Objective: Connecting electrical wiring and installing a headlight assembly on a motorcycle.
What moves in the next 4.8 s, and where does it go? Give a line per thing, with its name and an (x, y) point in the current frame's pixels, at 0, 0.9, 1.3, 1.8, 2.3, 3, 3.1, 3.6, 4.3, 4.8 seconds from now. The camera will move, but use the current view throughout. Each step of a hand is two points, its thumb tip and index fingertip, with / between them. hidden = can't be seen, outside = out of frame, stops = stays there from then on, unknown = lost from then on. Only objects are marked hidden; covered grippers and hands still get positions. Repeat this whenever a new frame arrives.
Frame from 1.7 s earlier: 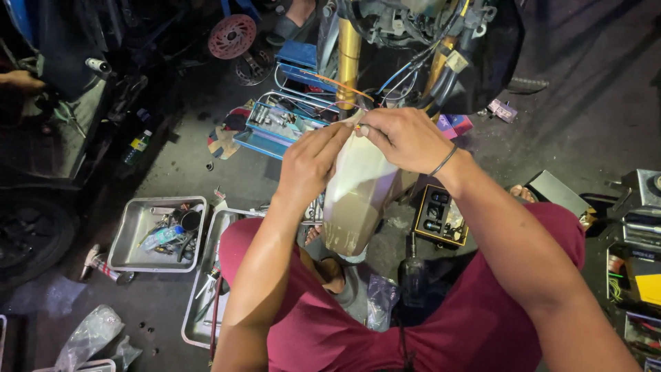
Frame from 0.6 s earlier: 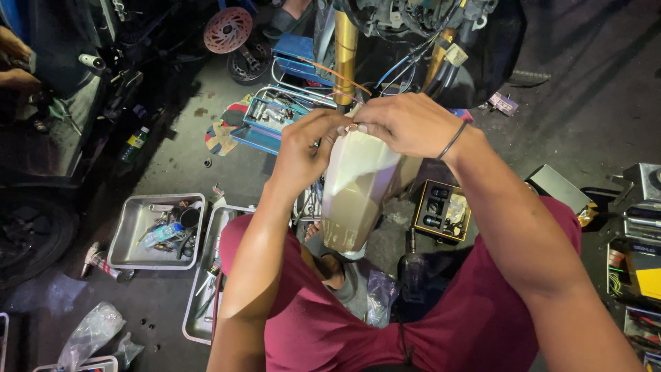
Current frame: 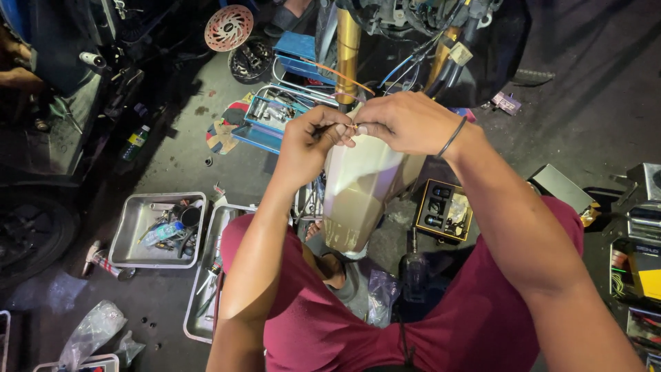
twin relay module with colored wires: (359, 101) (362, 104) (361, 101) (363, 106) (365, 111) (368, 109) (367, 110) (364, 111) stops
left hand: (344, 127)/(351, 122) (347, 145)/(358, 129) (351, 134)/(349, 134) (345, 143)/(358, 129) (362, 138)/(364, 138) (360, 144)/(363, 137) (364, 141)/(360, 142) (352, 140)/(359, 129) (355, 140)/(357, 136) (361, 143)/(364, 151)
right hand: (359, 125)/(359, 130) (365, 127)/(367, 134) (364, 130)/(378, 140) (369, 131)/(375, 134) (383, 139)/(383, 135) (387, 133)/(381, 126) (388, 133)/(379, 127) (386, 134)/(381, 126) (380, 133)/(368, 128) (382, 139)/(361, 140)

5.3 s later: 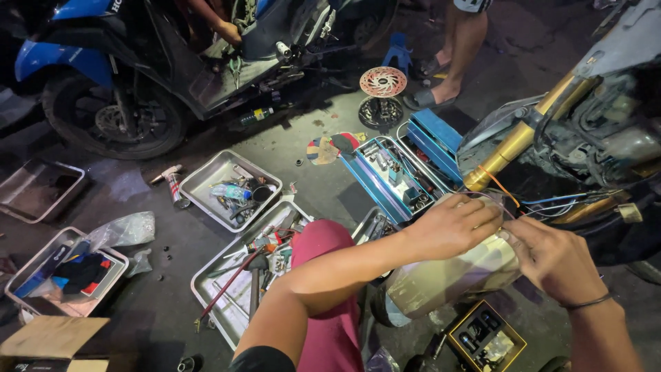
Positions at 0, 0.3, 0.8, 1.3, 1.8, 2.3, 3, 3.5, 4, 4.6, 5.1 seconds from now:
twin relay module with colored wires: (511, 209) (511, 210) (512, 211) (515, 211) (523, 207) (498, 197) (579, 111) (583, 119) (581, 118) (579, 122) (579, 112)
thin black wire lead: hidden hidden hidden hidden (555, 252) (568, 252) (544, 247) (586, 260) (591, 248) (596, 235) (613, 228)
left hand: (489, 227)/(498, 220) (489, 228)/(495, 223) (493, 229)/(487, 231) (487, 237)/(493, 245) (449, 177)/(443, 187) (496, 215)/(508, 193) (567, 111)/(571, 90) (586, 106)/(596, 95) (580, 110)/(588, 86) (578, 115)/(582, 96) (574, 107)/(582, 85)
right hand: (511, 239)/(504, 228) (509, 239)/(505, 226) (508, 239)/(497, 226) (514, 241)/(505, 241) (549, 252)/(536, 238) (575, 256)/(560, 247) (541, 267)/(539, 255) (583, 266)/(571, 255) (550, 213)/(549, 213) (592, 240)/(597, 231) (606, 230)/(618, 237)

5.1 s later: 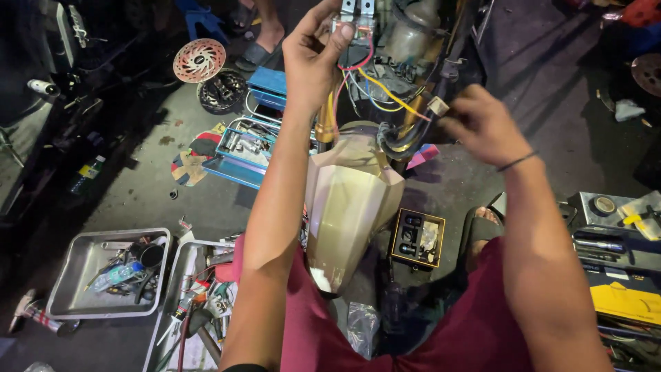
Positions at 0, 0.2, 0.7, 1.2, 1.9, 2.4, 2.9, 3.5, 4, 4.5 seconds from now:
twin relay module with colored wires: (354, 33) (355, 32) (358, 35) (357, 35) (356, 33) (357, 34) (347, 27) (328, 18) (332, 11) (336, 7)
thin black wire lead: (446, 118) (472, 102) (471, 76) (477, 83) (473, 81) (478, 83) (467, 99) hidden hidden hidden
left hand: (346, 31)/(341, 2) (350, 30)/(342, 3) (355, 31)/(341, 1) (354, 31)/(342, 2) (354, 32)/(342, 3) (356, 31)/(343, 3) (341, 26)/outside (330, 10)/(322, 8) (329, 6)/outside (335, 11)/outside
right hand: (442, 123)/(453, 123) (473, 87)/(472, 90) (477, 66)/(478, 57) (481, 92)/(488, 64) (468, 87)/(479, 68) (471, 93)/(479, 75) (471, 103)/(473, 86) (444, 114)/(445, 103) (441, 113)/(437, 99) (464, 95)/(471, 80)

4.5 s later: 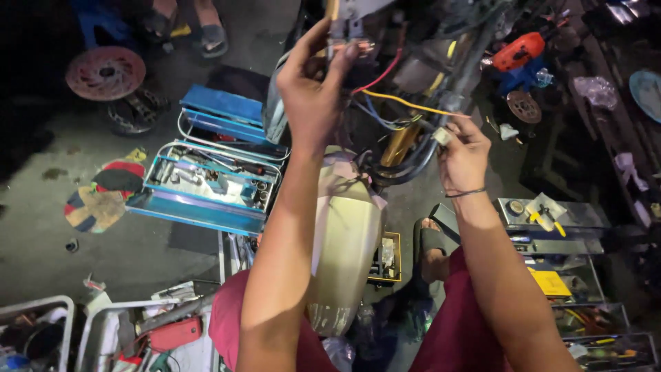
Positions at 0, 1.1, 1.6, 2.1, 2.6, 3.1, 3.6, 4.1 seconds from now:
twin relay module with colored wires: (351, 43) (343, 64) (357, 64) (370, 71) (383, 65) (384, 60) (387, 64) (391, 65)
left hand: (352, 47)/(329, 19) (336, 70)/(315, 49) (354, 64)/(332, 34) (369, 76)/(342, 44) (382, 66)/(355, 53) (384, 58)/(358, 51) (380, 64)/(363, 55) (408, 87)/(379, 65)
right hand: (439, 130)/(446, 117) (444, 112)/(453, 95) (446, 119)/(461, 90) (446, 112)/(460, 88) (445, 114)/(458, 88) (448, 116)/(460, 89) (453, 116)/(465, 90) (442, 118)/(460, 88)

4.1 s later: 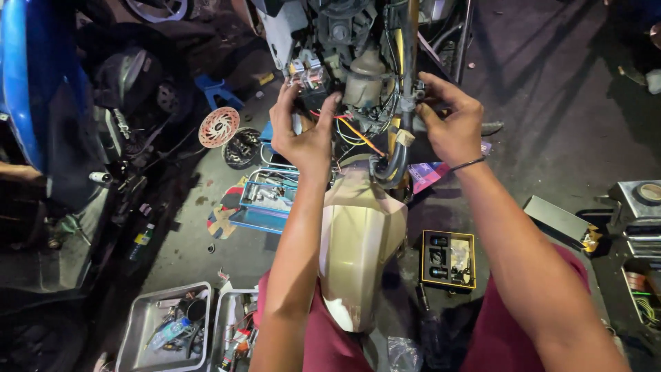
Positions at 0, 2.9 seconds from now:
twin relay module with colored wires: (311, 83) (324, 166)
left hand: (339, 94)/(297, 87) (321, 160)/(308, 168)
right hand: (419, 105)/(422, 72) (466, 177)/(472, 177)

